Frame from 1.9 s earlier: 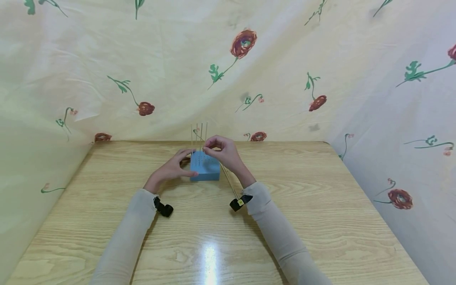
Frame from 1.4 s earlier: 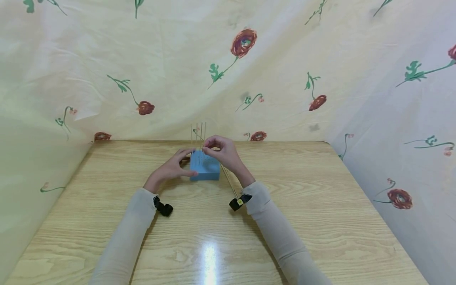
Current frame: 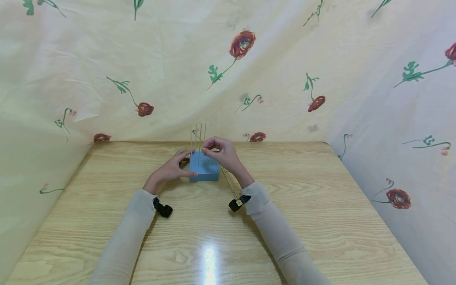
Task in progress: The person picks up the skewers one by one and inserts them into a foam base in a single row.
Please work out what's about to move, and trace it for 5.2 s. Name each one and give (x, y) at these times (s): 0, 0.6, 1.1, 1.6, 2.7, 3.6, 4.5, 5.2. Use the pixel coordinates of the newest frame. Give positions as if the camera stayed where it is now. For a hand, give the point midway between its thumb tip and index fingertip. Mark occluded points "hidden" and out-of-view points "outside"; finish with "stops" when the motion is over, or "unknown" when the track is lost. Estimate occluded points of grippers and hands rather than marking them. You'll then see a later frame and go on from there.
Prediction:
thin wooden skewer: hidden hidden hidden (227, 172) (228, 172) (230, 171) (238, 169) (247, 171)
right hand: (210, 149) (209, 149) (210, 150) (217, 147) (233, 170) (235, 172) (245, 170) (253, 171)

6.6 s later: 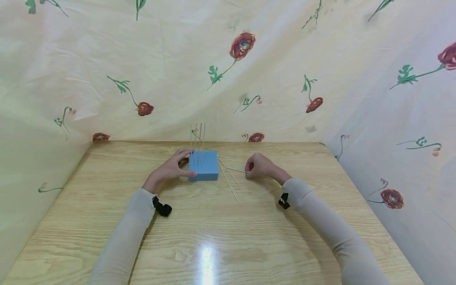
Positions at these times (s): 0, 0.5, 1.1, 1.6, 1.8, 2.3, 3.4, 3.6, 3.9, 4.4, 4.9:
thin wooden skewer: (247, 172) (246, 168) (238, 154) (236, 148) (234, 144) (229, 138) (216, 138) (213, 138) (212, 139) stops
right hand: (256, 174) (255, 170) (248, 156) (243, 148) (241, 147) (237, 141) (220, 142) (219, 143) stops

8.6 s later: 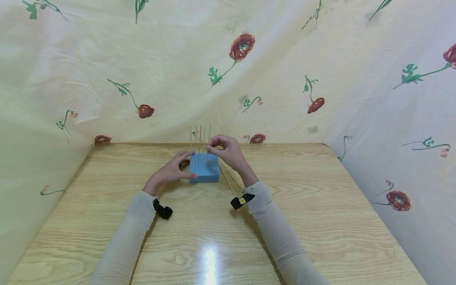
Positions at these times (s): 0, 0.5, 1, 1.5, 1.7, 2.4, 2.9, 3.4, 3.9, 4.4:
thin wooden skewer: (231, 175) (231, 175) (231, 175) (231, 175) (231, 175) (231, 175) (231, 175) (231, 174) (232, 172) (238, 167)
right hand: (215, 147) (214, 147) (216, 146) (222, 147) (224, 149) (232, 163) (234, 166) (232, 168) (234, 168) (242, 167)

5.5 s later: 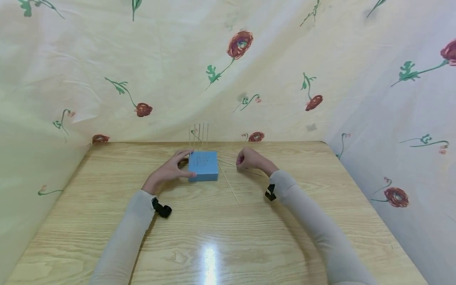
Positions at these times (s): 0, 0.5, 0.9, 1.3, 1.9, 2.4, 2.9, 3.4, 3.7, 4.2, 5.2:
thin wooden skewer: (240, 166) (244, 169) (243, 167) (239, 162) (237, 151) (233, 144) (232, 139) (229, 137) (227, 137) (225, 137) (217, 138)
right hand: (245, 167) (253, 172) (252, 170) (248, 164) (245, 153) (241, 145) (238, 142) (236, 143) (235, 144) (232, 144) (222, 144)

